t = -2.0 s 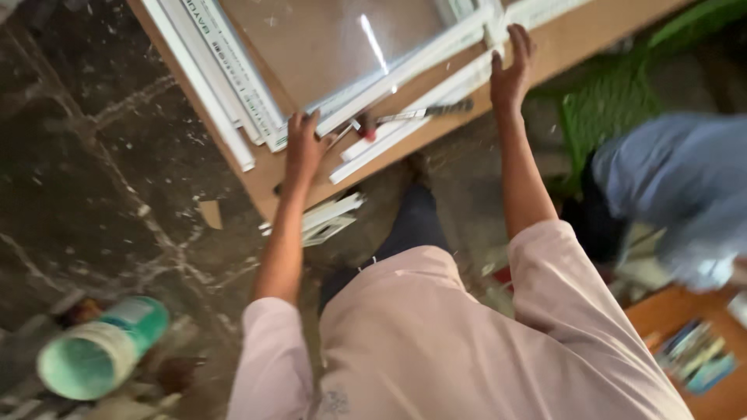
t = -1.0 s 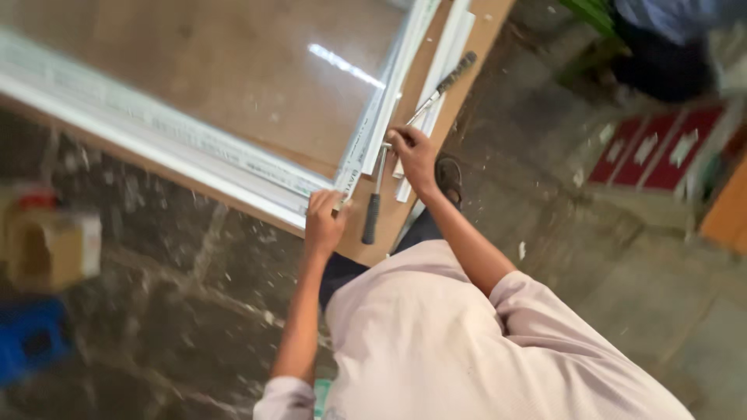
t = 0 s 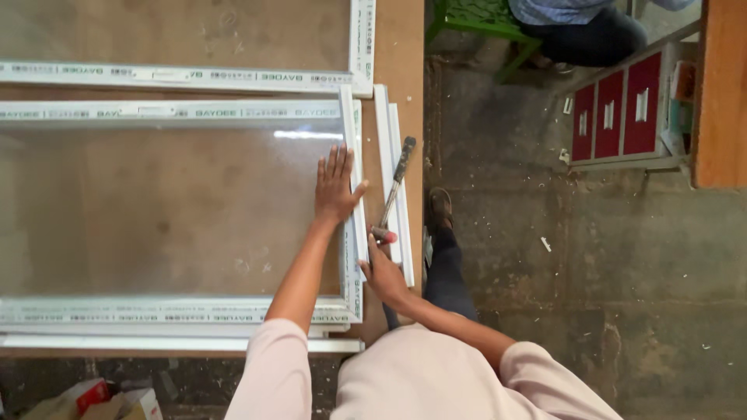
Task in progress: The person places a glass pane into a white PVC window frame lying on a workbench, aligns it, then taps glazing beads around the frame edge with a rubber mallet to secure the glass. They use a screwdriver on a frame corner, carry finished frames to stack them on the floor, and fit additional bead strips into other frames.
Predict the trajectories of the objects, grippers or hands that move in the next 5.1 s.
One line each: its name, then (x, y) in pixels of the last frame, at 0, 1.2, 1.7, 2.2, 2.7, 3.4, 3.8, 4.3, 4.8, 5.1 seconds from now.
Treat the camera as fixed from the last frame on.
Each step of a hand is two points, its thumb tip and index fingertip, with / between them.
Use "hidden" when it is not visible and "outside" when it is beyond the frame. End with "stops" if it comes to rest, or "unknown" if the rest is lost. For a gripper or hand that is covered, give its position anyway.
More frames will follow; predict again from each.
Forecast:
large red-tipped mallet: (393, 196) (392, 193) (387, 160) (381, 142) (379, 125) (371, 105) stops
yellow-handled glass cutter: hidden hidden hidden hidden hidden (196, 154) (241, 139) (444, 171) (409, 210) (397, 172)
left hand: (370, 181)/(351, 143) (370, 189)/(349, 154) (366, 234)/(354, 168) (364, 236)/(355, 169) (365, 236)/(356, 168) (369, 194)/(363, 157) (370, 196)/(364, 160) (368, 235)/(359, 171) stops
right hand: (357, 260)/(371, 231) (386, 241)/(377, 224) (390, 202)/(381, 189) (381, 170)/(377, 154) (377, 147)/(374, 131) (194, 170)/(214, 146) (239, 142)/(239, 136) (456, 190)/(453, 175) (420, 216)/(419, 207) (407, 180)/(406, 173)

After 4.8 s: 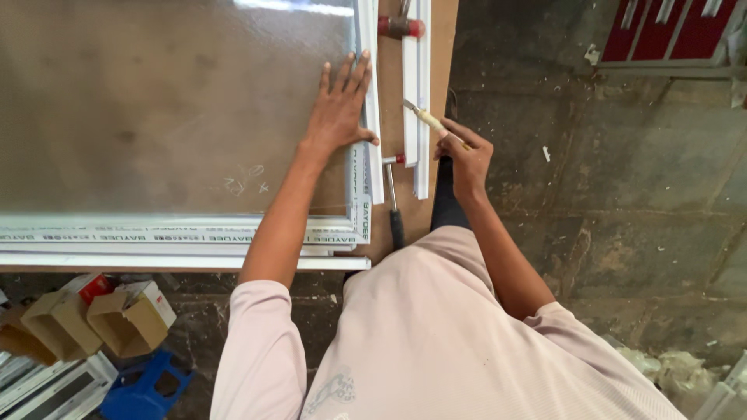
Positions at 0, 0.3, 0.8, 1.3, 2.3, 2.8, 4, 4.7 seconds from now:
yellow-handled glass cutter: (432, 123) (423, 72) (395, 3) (381, 10) outside outside (383, 106) (385, 145)
right hand: (445, 131)/(443, 119) (436, 85)/(435, 75) (393, 7)/outside (374, 14)/outside outside outside (381, 114)/(382, 97) (384, 153)/(385, 136)

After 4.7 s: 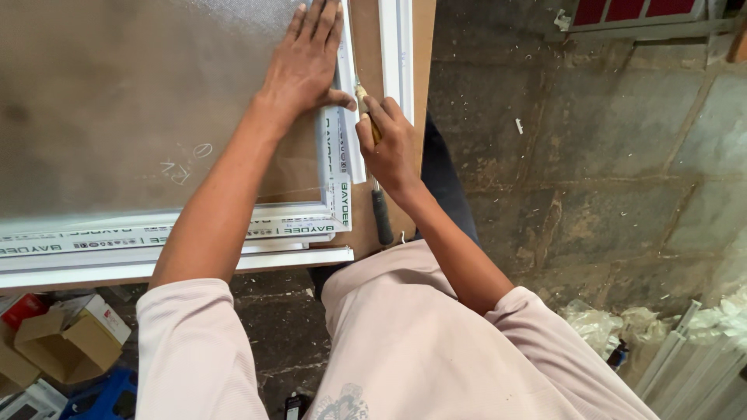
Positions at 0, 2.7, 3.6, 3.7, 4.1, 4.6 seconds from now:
single white PVC bead strip: (348, 52) hidden (175, 232) (192, 236) (192, 233) (176, 220)
yellow-handled glass cutter: (365, 107) (435, 226) (359, 213) (356, 215) (352, 207) (352, 207)
right hand: (364, 117)/(364, 96) (442, 239)/(436, 228) (370, 236)/(350, 237) (362, 240)/(348, 241) (392, 115)/(406, 89) (374, 74)/(405, 20)

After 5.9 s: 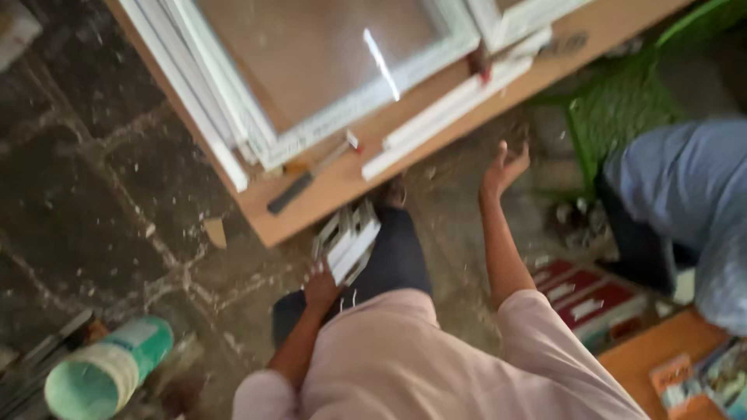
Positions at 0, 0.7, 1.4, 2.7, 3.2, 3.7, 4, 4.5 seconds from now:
stack of small white frames: (348, 243) (313, 242) (323, 235) (405, 318) (482, 366) (492, 346) stops
single small white frame: hidden (359, 287) (384, 269) (466, 386) (507, 391) (517, 339) hidden hidden
left hand: (355, 280)/(325, 239) (314, 286)/(290, 268) (313, 253)/(290, 228) (402, 351)/(381, 333) (512, 400)/(477, 381) (510, 409)/(506, 395) (355, 383)/(344, 369) (350, 284)/(356, 286)
right hand: (503, 131)/(533, 127) (451, 287)/(454, 281) (399, 289)/(393, 277) (449, 381)/(449, 375) (496, 381)/(494, 367) (537, 405)/(552, 405) outside (502, 287)/(504, 261)

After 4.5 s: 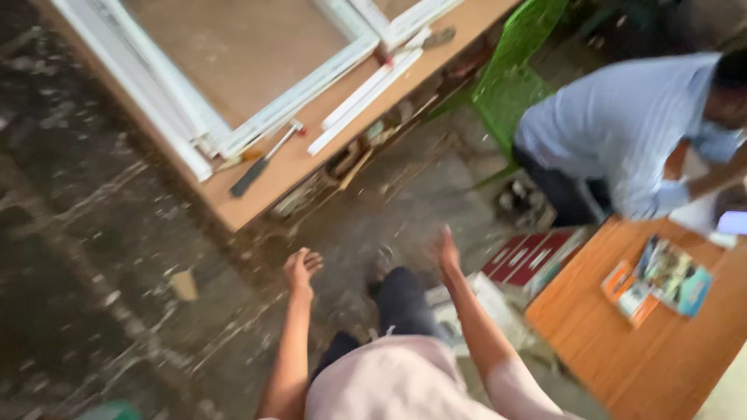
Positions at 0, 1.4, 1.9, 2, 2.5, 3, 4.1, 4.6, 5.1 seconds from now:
large red-tipped mallet: (414, 47) (447, 33) (469, 18) (470, 12) (469, 4) (474, 4) (481, 11) stops
pair of white PVC bead strips: (365, 96) (365, 96) (365, 96) (365, 96) (365, 96) (365, 96) (365, 96) (376, 96) (410, 93)
red-handled pliers: hidden outside outside outside outside outside (359, 77) (275, 184) (248, 158)
left hand: (309, 232)/(315, 236) (300, 104)/(307, 106) (299, 93)/(298, 97) (297, 90)/(298, 94) (296, 91)/(291, 108) (297, 101)/(306, 104) (366, 132)/(349, 105) (294, 215)/(278, 210) (266, 186)/(242, 173)
right hand: (438, 212)/(437, 196) (456, 29)/(444, 17) (463, 4)/(468, 7) outside/(469, 2) outside outside (381, 89)/(379, 109) (363, 127)/(341, 106) (381, 120)/(364, 103)

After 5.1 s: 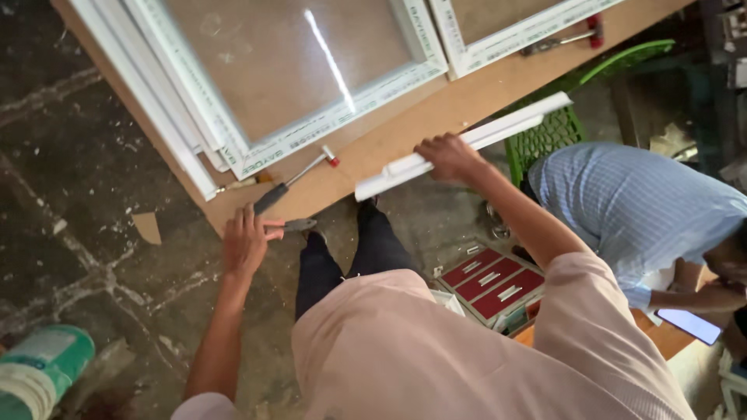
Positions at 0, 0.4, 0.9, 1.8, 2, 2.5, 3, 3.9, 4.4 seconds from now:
small mallet with black grip: (289, 183) (303, 199) (387, 243) outside outside hidden hidden hidden hidden
pair of white PVC bead strips: (465, 146) (505, 81) outside outside outside hidden hidden hidden hidden
red-handled pliers: (284, 228) (312, 238) (385, 281) (451, 138) (397, 177) (343, 222) (312, 217) (286, 204) (293, 210)
left hand: (285, 225)/(262, 207) (309, 240)/(292, 229) (377, 296)/(372, 279) (436, 161)/(429, 160) (394, 196)/(395, 204) (342, 249)/(344, 240) (300, 223)/(288, 205) (301, 205)/(298, 190) (286, 197)/(290, 187)
right hand: (426, 170)/(413, 146) (484, 25)/(501, 19) outside outside outside (354, 254)/(352, 253) (326, 249)/(319, 224) (318, 240)/(308, 208) (319, 247)/(310, 219)

